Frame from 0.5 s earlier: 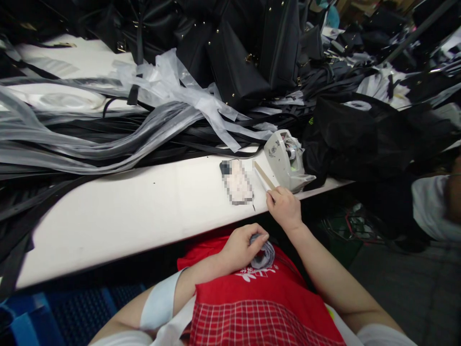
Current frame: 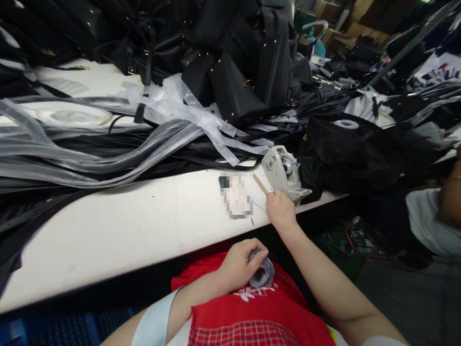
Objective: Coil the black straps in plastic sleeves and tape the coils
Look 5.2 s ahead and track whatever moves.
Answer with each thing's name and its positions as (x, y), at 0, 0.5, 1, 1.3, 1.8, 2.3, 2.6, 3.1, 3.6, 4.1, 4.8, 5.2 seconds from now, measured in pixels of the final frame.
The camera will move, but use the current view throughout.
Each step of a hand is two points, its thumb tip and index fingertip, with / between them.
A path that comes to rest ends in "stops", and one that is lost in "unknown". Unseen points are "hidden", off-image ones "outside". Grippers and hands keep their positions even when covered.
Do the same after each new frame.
black strap in plastic sleeve: (262, 273) (259, 270) (265, 270) (267, 271) (269, 273) (265, 275) (266, 276) (271, 276) (263, 268) (265, 260) (267, 250) (268, 249)
white paper strip: (261, 185) (268, 190) (287, 274) (276, 271) (279, 250) (270, 250) (272, 252) (275, 256) (268, 257) (268, 250) (271, 237) (273, 236)
left hand: (265, 252)/(266, 257) (260, 245)/(266, 253) (270, 243)/(274, 251) (272, 246)/(277, 253) (278, 258)/(271, 260) (268, 253)/(264, 258) (271, 256)/(266, 262) (277, 266)/(269, 255) (270, 254)/(272, 251) (274, 251)/(270, 245) (275, 232)/(268, 229) (274, 230)/(270, 229)
right hand: (272, 198)/(271, 201) (282, 205)/(279, 202) (309, 281)/(316, 291) (283, 271)/(289, 276) (275, 250)/(276, 253) (264, 245)/(266, 252) (278, 249)/(274, 258) (272, 260)/(273, 260) (280, 265)/(264, 251) (287, 245)/(282, 229) (273, 241)/(270, 237) (278, 242)/(274, 237)

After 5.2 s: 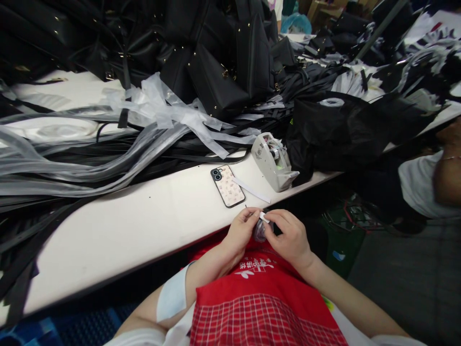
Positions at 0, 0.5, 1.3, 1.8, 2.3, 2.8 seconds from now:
black strap in plastic sleeve: (260, 231) (257, 225) (262, 227) (266, 222) (264, 221) (262, 211)
left hand: (263, 212)/(262, 213) (262, 215)/(258, 213) (265, 216)/(261, 215) (271, 217)/(267, 214) (269, 217)/(265, 214) (265, 224)/(267, 214)
right hand: (268, 223)/(264, 219) (299, 187)/(296, 181) (295, 180)/(294, 187) (277, 224)/(276, 231) (268, 224)/(271, 234) (264, 223)/(263, 225)

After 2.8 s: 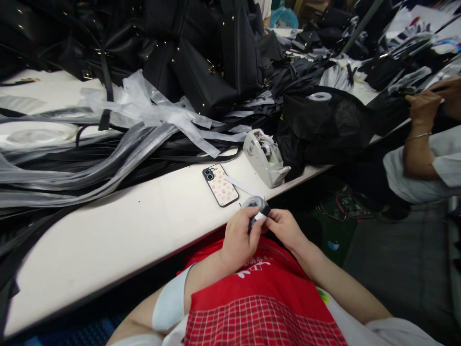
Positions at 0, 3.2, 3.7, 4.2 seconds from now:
black strap in plastic sleeve: (256, 210) (269, 214) (302, 249) (264, 223)
left hand: (259, 223)/(261, 212) (278, 264)/(267, 259) (251, 256)/(247, 253) (266, 245)/(261, 272)
right hand: (258, 221)/(257, 223) (267, 189)/(254, 192) unknown

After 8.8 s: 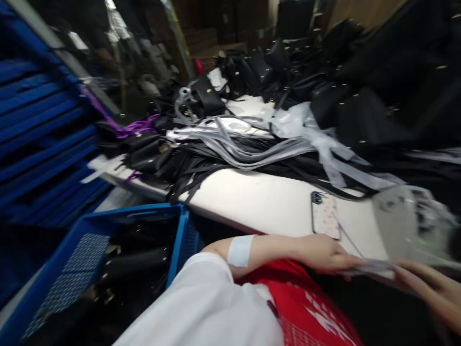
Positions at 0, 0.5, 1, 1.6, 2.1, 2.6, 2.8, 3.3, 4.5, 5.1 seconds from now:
black strap in plastic sleeve: (375, 268) (352, 216) (369, 246) (355, 245) (376, 249) (368, 259) (371, 260) (345, 307) (336, 297) (334, 292)
white paper strip: hidden hidden hidden hidden (366, 216) (366, 216) (366, 216) (366, 216) (367, 222) (419, 250)
left hand: (368, 272)/(352, 283) (357, 187)/(377, 213) (379, 256)/(347, 248) (370, 221)/(364, 250) (374, 230)/(378, 246) (380, 244)/(382, 245) (363, 237)/(368, 242) (360, 294)/(364, 304) (349, 280)/(348, 286) (344, 271)/(345, 282)

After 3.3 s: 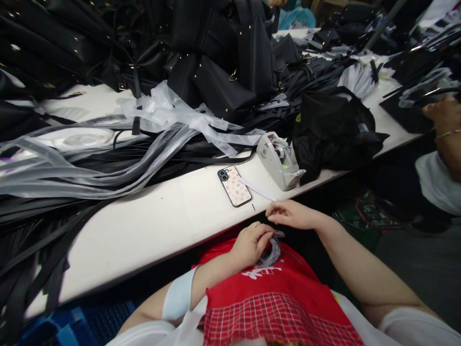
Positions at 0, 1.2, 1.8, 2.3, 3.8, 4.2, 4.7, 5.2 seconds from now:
black strap in plastic sleeve: (269, 251) (264, 249) (262, 246) (262, 248) (264, 248) (264, 249) (266, 249) (267, 246)
white paper strip: (256, 189) (255, 180) (272, 198) (278, 239) (272, 248) (274, 248) (273, 249) (274, 233)
left hand: (272, 234)/(278, 236) (264, 229)/(267, 232) (260, 226)/(265, 230) (259, 226)/(264, 230) (261, 230)/(267, 230) (261, 230)/(267, 231) (263, 230)/(269, 231) (266, 232)/(270, 230)
right hand: (268, 220)/(268, 218) (264, 185)/(266, 188) (286, 211)/(278, 199) (282, 242)/(275, 239) (274, 250)/(265, 243) (277, 246)/(268, 245) (280, 245)/(272, 246) (282, 232)/(284, 235)

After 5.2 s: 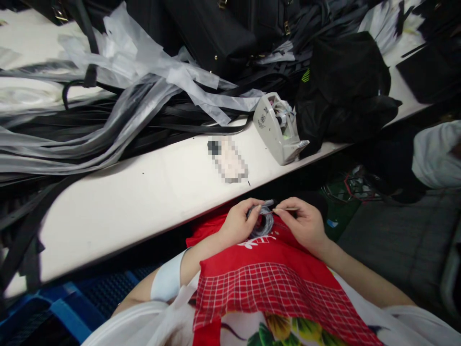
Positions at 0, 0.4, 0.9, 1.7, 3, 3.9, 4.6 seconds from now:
white paper strip: (272, 210) (271, 158) (274, 176) (257, 212) (288, 221) (272, 202) (268, 204)
left hand: (261, 208)/(265, 206) (263, 207)/(269, 206) (263, 208)/(268, 207) (268, 209)/(269, 212) (259, 201)/(266, 206) (270, 212)/(267, 218) (266, 208)/(263, 216)
right hand: (280, 209)/(281, 211) (292, 166)/(289, 162) (285, 171)/(281, 169) (270, 223)/(272, 213) (298, 221)/(300, 227) (269, 198)/(271, 204) (266, 204)/(264, 209)

